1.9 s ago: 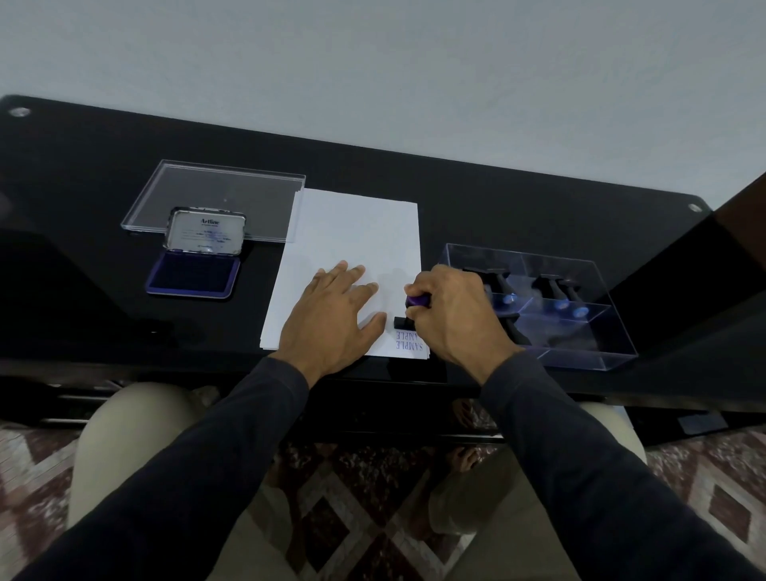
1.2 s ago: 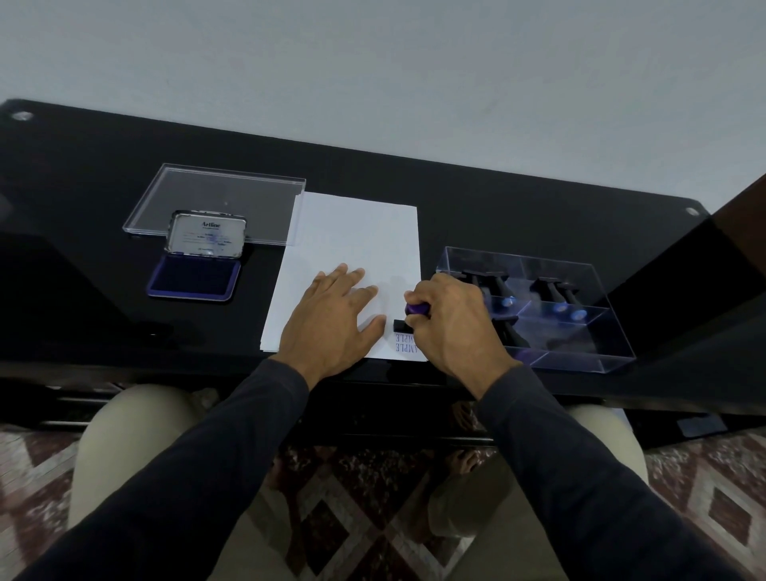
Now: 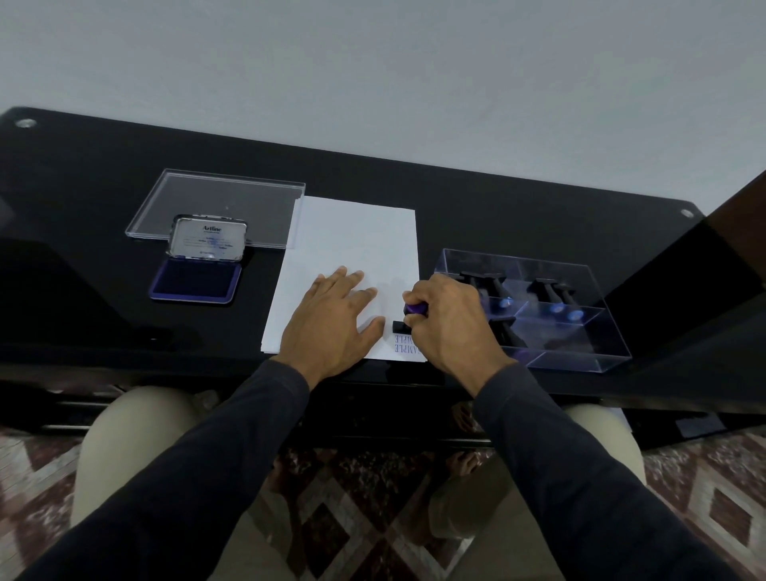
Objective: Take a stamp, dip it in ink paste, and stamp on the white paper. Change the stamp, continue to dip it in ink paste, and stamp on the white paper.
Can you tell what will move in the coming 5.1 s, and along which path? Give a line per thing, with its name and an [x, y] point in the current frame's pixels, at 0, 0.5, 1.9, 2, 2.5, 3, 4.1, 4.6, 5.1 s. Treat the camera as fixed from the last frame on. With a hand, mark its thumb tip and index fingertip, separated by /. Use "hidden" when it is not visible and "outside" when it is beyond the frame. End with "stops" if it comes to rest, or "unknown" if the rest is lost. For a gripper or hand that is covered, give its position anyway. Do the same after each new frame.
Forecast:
black stamp with purple knob: [412, 317] [412, 317] [479, 290] [496, 291] [611, 326] hidden hidden hidden hidden
black stamp with blue knob: [547, 296] [547, 296] [547, 296] [547, 296] [547, 296] [547, 296] [545, 288] [543, 282] [541, 276]
left hand: [382, 316]/[370, 287] [381, 316]/[371, 289] [406, 307]/[401, 276] [434, 301]/[431, 269] [542, 325]/[535, 292] [542, 326]/[535, 297] [526, 295]/[524, 278] [519, 291]/[523, 278] [520, 292]/[523, 277]
right hand: [412, 312]/[407, 298] [412, 312]/[408, 297] [501, 296]/[508, 282] [524, 298]/[530, 288] [612, 327]/[623, 321] [600, 340]/[605, 334] [564, 291]/[566, 313] [550, 292]/[557, 313] [566, 285]/[556, 275]

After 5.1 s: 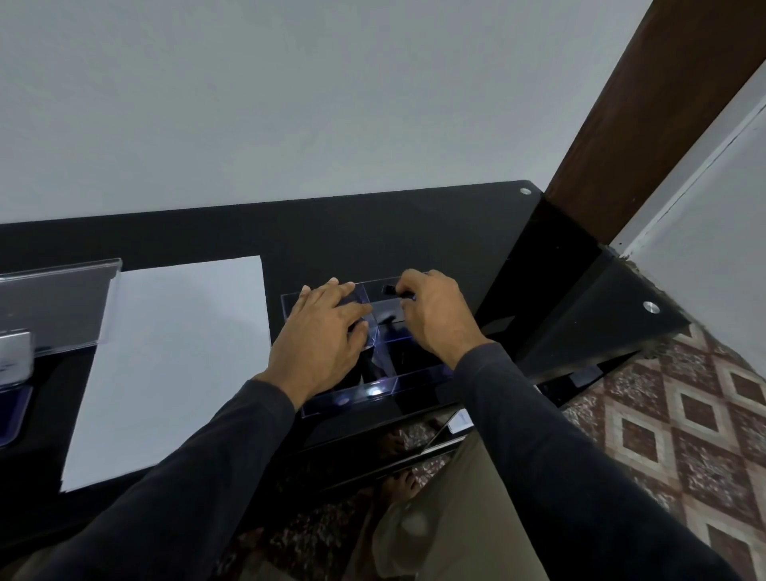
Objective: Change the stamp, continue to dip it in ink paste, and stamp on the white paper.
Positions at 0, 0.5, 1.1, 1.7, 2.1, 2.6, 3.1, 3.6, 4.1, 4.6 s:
black stamp with blue knob: [396, 291] [392, 300] [225, 314] [20, 360] outside outside outside outside outside outside
left hand: [364, 321]/[369, 302] [346, 316]/[349, 297] [162, 357]/[150, 322] outside outside outside stops
right hand: [410, 299]/[400, 291] [394, 298]/[391, 287] [233, 309]/[224, 293] [25, 358]/[13, 346] outside outside outside outside outside outside

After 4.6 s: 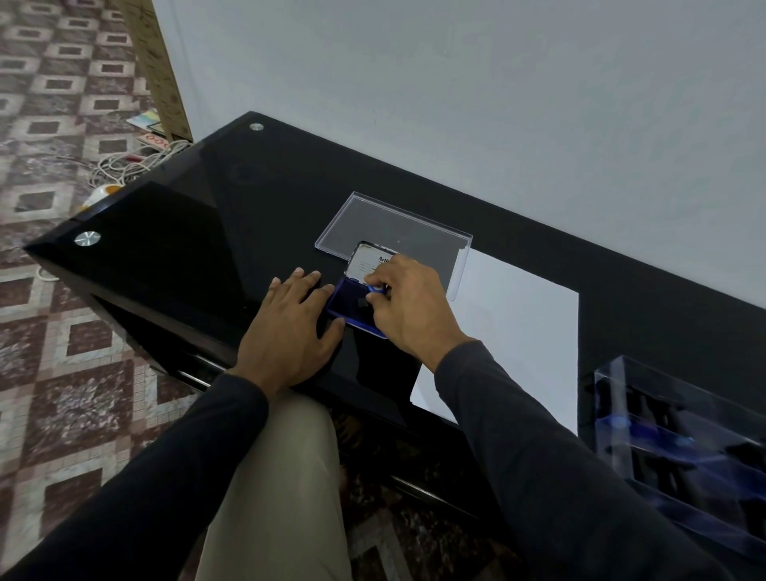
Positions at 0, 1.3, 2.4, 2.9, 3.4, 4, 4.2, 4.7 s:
black stamp with blue knob: [370, 295] [368, 293] [570, 379] [590, 413] [582, 415] stops
left hand: [341, 320]/[330, 284] [341, 319]/[329, 283] [516, 375]/[512, 334] [542, 398]/[535, 359] [537, 400]/[528, 364] stops
right hand: [369, 289]/[368, 278] [374, 284]/[371, 284] [582, 367]/[577, 350] [597, 401]/[593, 386] [591, 404]/[590, 403] [589, 404]/[585, 397] [588, 404]/[586, 397] [580, 406]/[578, 389]

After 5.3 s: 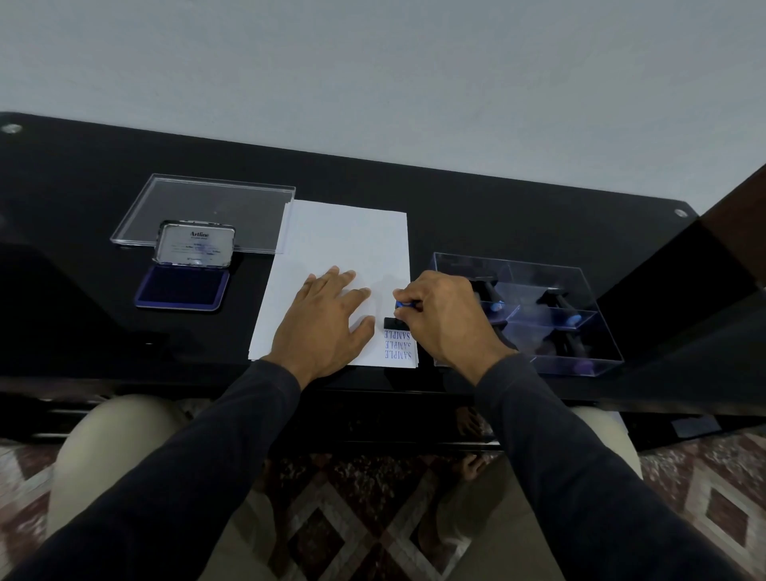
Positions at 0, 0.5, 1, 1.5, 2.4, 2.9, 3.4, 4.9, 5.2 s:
black stamp with blue knob: [399, 314] [399, 315] [399, 314] [400, 316] [406, 303] [428, 288] [428, 289] [215, 268] [172, 264]
left hand: [372, 315]/[364, 286] [372, 315]/[363, 288] [371, 314]/[364, 286] [372, 314]/[364, 286] [371, 314]/[365, 286] [371, 313]/[365, 285] [370, 313]/[365, 287] [146, 309]/[128, 275] [134, 310]/[114, 278]
right hand: [400, 303]/[399, 295] [399, 307]/[398, 294] [403, 301]/[405, 302] [399, 306]/[397, 291] [414, 291]/[410, 280] [448, 283]/[443, 271] [449, 284]/[444, 272] [230, 258]/[225, 247] [179, 255]/[172, 240]

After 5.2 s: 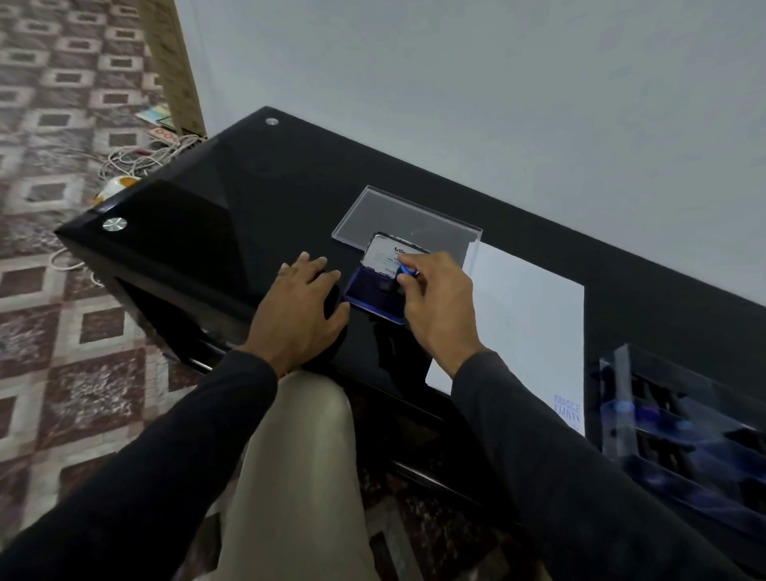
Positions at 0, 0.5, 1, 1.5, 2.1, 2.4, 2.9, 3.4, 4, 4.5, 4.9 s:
black stamp with blue knob: [396, 278] [381, 282] [382, 283] [381, 281] [381, 282] [381, 281] [383, 283] [380, 281] [382, 281] [396, 274] [481, 297]
left hand: [345, 304]/[334, 270] [347, 304]/[336, 280] [348, 304]/[336, 279] [348, 304]/[335, 279] [348, 305]/[336, 276] [348, 304]/[338, 275] [348, 304]/[338, 274] [348, 305]/[337, 277] [348, 305]/[337, 276] [360, 300]/[348, 265] [439, 313]/[428, 278]
right hand: [406, 273]/[403, 258] [390, 277]/[385, 262] [387, 278]/[383, 262] [386, 275]/[383, 258] [387, 276]/[385, 260] [387, 276]/[385, 259] [384, 281]/[385, 266] [387, 275]/[383, 260] [387, 275]/[385, 259] [402, 272]/[402, 253] [488, 293]/[487, 272]

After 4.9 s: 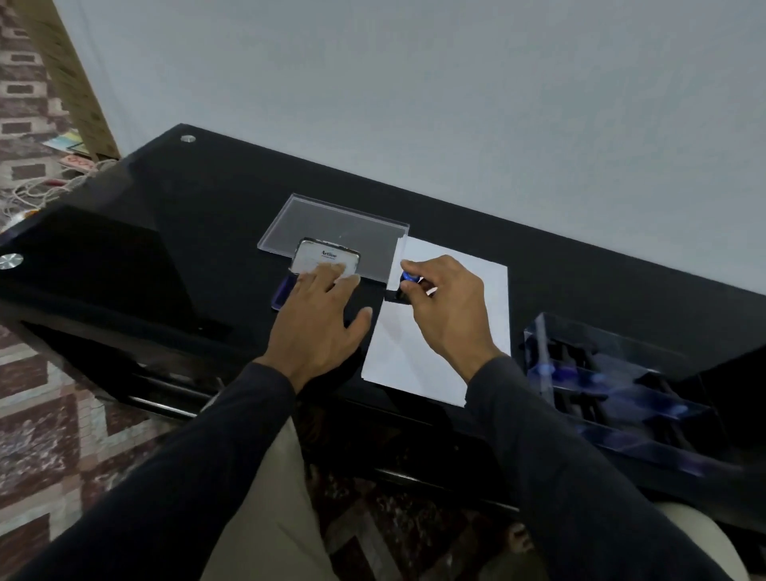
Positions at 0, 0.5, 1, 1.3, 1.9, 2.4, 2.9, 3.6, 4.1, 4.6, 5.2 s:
black stamp with blue knob: [403, 287] [513, 332] [516, 355] [514, 355] [510, 357] stops
left hand: [368, 308]/[355, 276] [473, 340]/[461, 303] [481, 352]/[472, 322] [478, 354]/[468, 325] stops
right hand: [409, 282]/[406, 263] [520, 323]/[523, 303] [520, 346]/[521, 328] [517, 348]/[516, 333] [512, 349]/[512, 334] stops

